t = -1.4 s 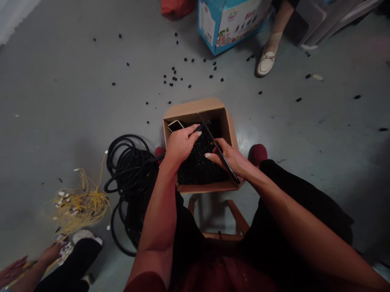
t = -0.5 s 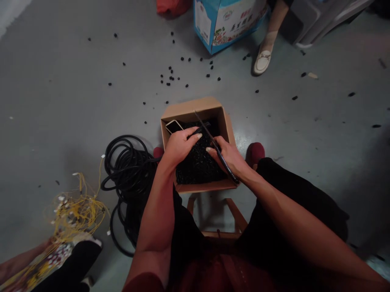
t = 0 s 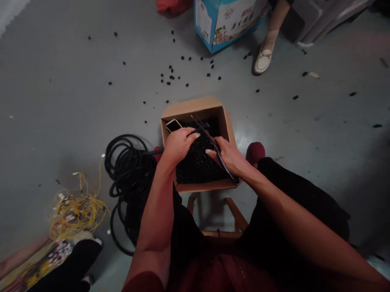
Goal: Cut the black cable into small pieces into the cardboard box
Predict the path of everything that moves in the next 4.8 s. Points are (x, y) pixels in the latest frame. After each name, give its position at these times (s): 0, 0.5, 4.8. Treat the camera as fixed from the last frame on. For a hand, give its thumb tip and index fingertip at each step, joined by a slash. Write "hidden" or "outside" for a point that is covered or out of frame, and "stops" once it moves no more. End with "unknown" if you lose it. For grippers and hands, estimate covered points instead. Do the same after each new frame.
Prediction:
coiled black cable: (130, 177) (129, 177) (118, 191)
left hand: (197, 133)/(199, 136) (199, 133)/(198, 133) (192, 123)/(197, 121)

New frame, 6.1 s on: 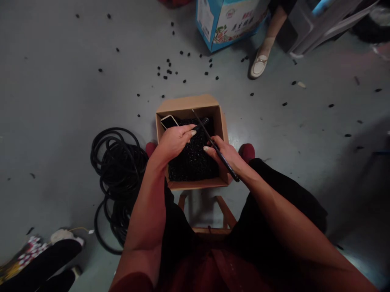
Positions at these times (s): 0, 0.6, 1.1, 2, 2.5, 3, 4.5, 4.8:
left hand: (193, 132)/(199, 129) (194, 134)/(195, 132) (195, 135)/(194, 129) (193, 132)/(195, 135) (192, 131)/(192, 140) (188, 129)/(194, 121) (189, 130)/(195, 126) (190, 130)/(196, 127)

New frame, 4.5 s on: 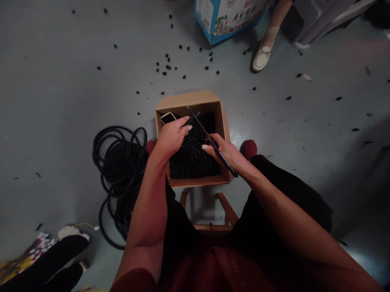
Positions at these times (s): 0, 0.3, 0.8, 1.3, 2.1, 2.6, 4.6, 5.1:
large black scissors: (212, 142) (212, 142) (213, 144) (214, 142) (215, 142) (219, 130) hidden hidden
coiled black cable: (120, 174) (120, 175) (120, 175) (120, 175) (120, 175) (118, 177) (119, 173) (67, 247)
left hand: (189, 127)/(195, 123) (189, 127)/(195, 124) (194, 133)/(200, 130) (193, 128)/(198, 132) (189, 130)/(188, 125) (200, 139)/(202, 135) (154, 150)/(153, 151) (110, 233)/(114, 227)
right hand: (202, 146)/(205, 141) (203, 146)/(205, 141) (203, 150)/(205, 140) (205, 145)/(208, 142) (204, 145)/(209, 146) (207, 141)/(212, 134) unknown

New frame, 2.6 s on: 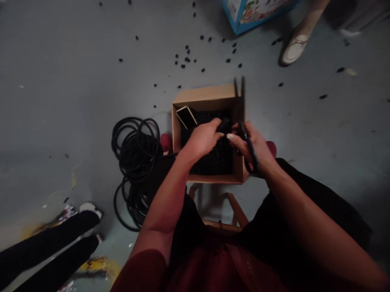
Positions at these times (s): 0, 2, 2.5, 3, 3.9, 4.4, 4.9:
large black scissors: (242, 126) hidden hidden (200, 254) outside outside outside
coiled black cable: (137, 165) (135, 162) (93, 220) (78, 289) (119, 231) outside outside
left hand: (219, 134)/(221, 131) (168, 142)/(167, 144) (129, 214)/(132, 209) outside (107, 286)/(115, 276) outside (134, 280)/(145, 259)

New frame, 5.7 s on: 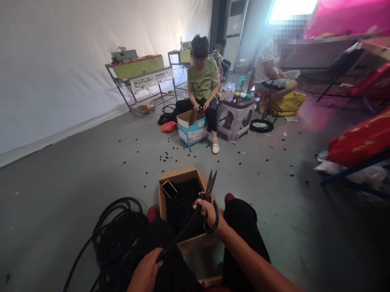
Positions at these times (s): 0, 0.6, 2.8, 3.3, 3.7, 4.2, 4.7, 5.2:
large black scissors: (208, 199) (199, 177) (194, 181) (194, 182) (194, 184) (193, 193) (198, 203) (201, 212)
coiled black cable: (122, 239) (127, 206) hidden hidden hidden (151, 198) (150, 202) (149, 206)
left hand: (152, 262)/(162, 250) (178, 190)/(181, 185) unknown
right hand: (198, 199)/(201, 195) (190, 175)/(194, 176) (189, 184)/(190, 179) (189, 184)/(191, 181) (194, 184)/(193, 182) (196, 198)/(195, 197) (199, 207)/(198, 208) (202, 213)/(201, 215)

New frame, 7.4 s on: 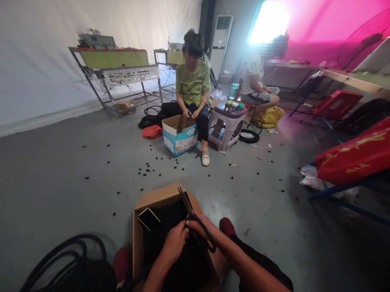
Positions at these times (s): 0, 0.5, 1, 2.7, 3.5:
large black scissors: (194, 217) (194, 218) (197, 215) (196, 217) (203, 222)
coiled black cable: (73, 268) (71, 271) (67, 274) hidden outside
right hand: (187, 223)/(189, 221) (191, 225)/(191, 222) (190, 222)/(191, 218) (196, 227)/(193, 216) (196, 229)/(197, 221)

